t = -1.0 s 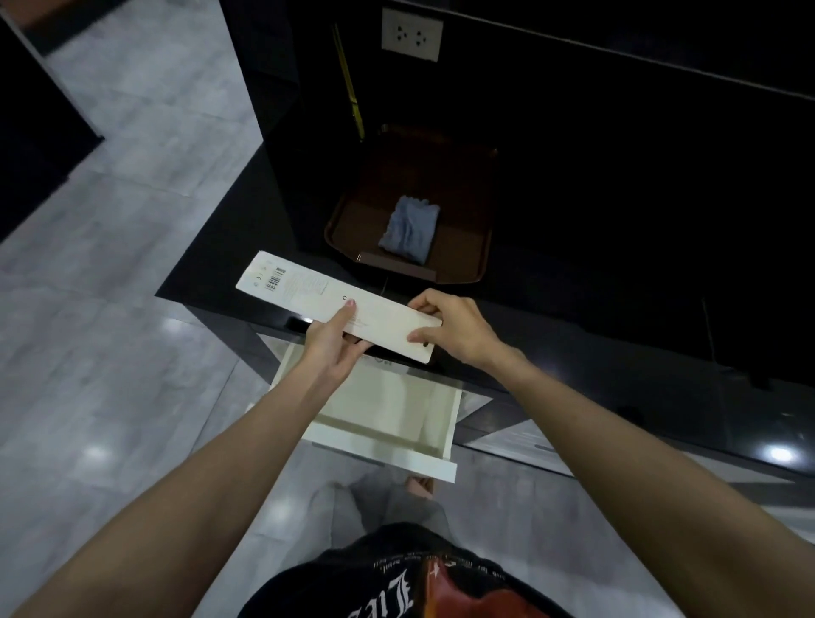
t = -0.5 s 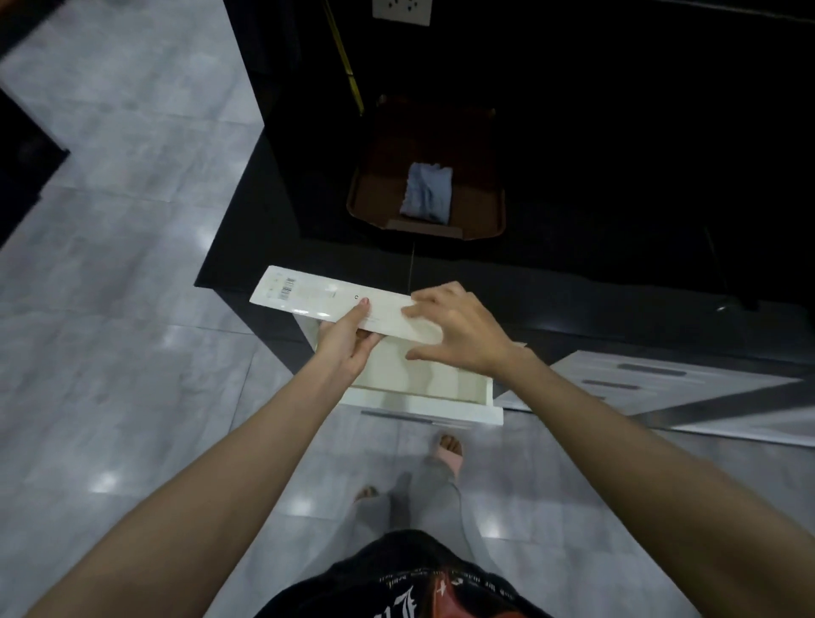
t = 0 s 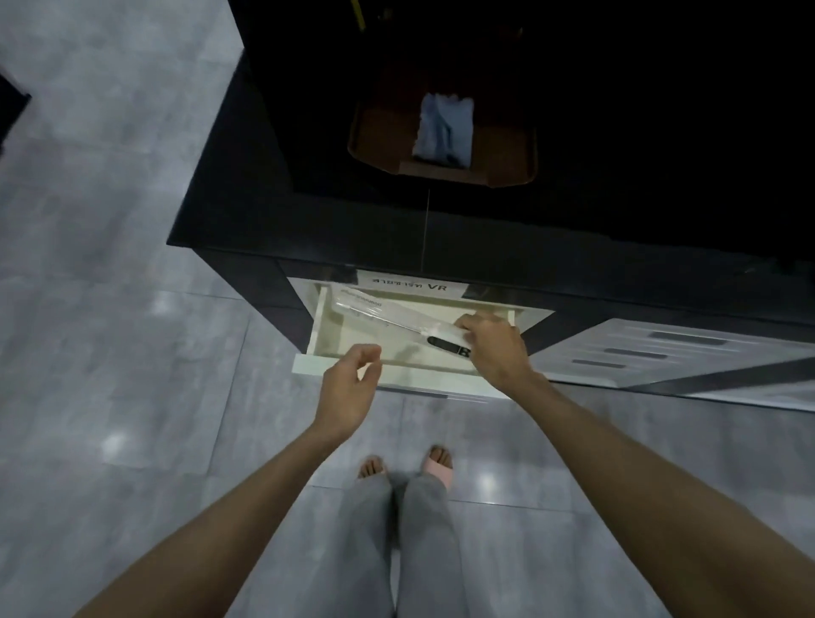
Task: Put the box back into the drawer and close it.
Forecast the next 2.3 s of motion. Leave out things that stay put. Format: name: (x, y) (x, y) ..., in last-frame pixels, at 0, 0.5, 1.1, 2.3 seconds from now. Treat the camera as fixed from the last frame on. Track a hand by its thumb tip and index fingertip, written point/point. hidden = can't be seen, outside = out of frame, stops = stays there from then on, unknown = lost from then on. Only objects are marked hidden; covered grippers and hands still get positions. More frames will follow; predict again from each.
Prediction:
long white thermometer box: (407, 324) (400, 352) (405, 350) hidden
white drawer: (410, 349) (410, 349) (408, 345) (423, 308)
left hand: (378, 360)/(380, 348) (383, 379)/(383, 362) (382, 411)/(378, 374) (402, 335)/(397, 293)
right hand: (477, 335)/(456, 325) (450, 352)/(439, 345) (433, 392)/(437, 367) (467, 346)/(471, 301)

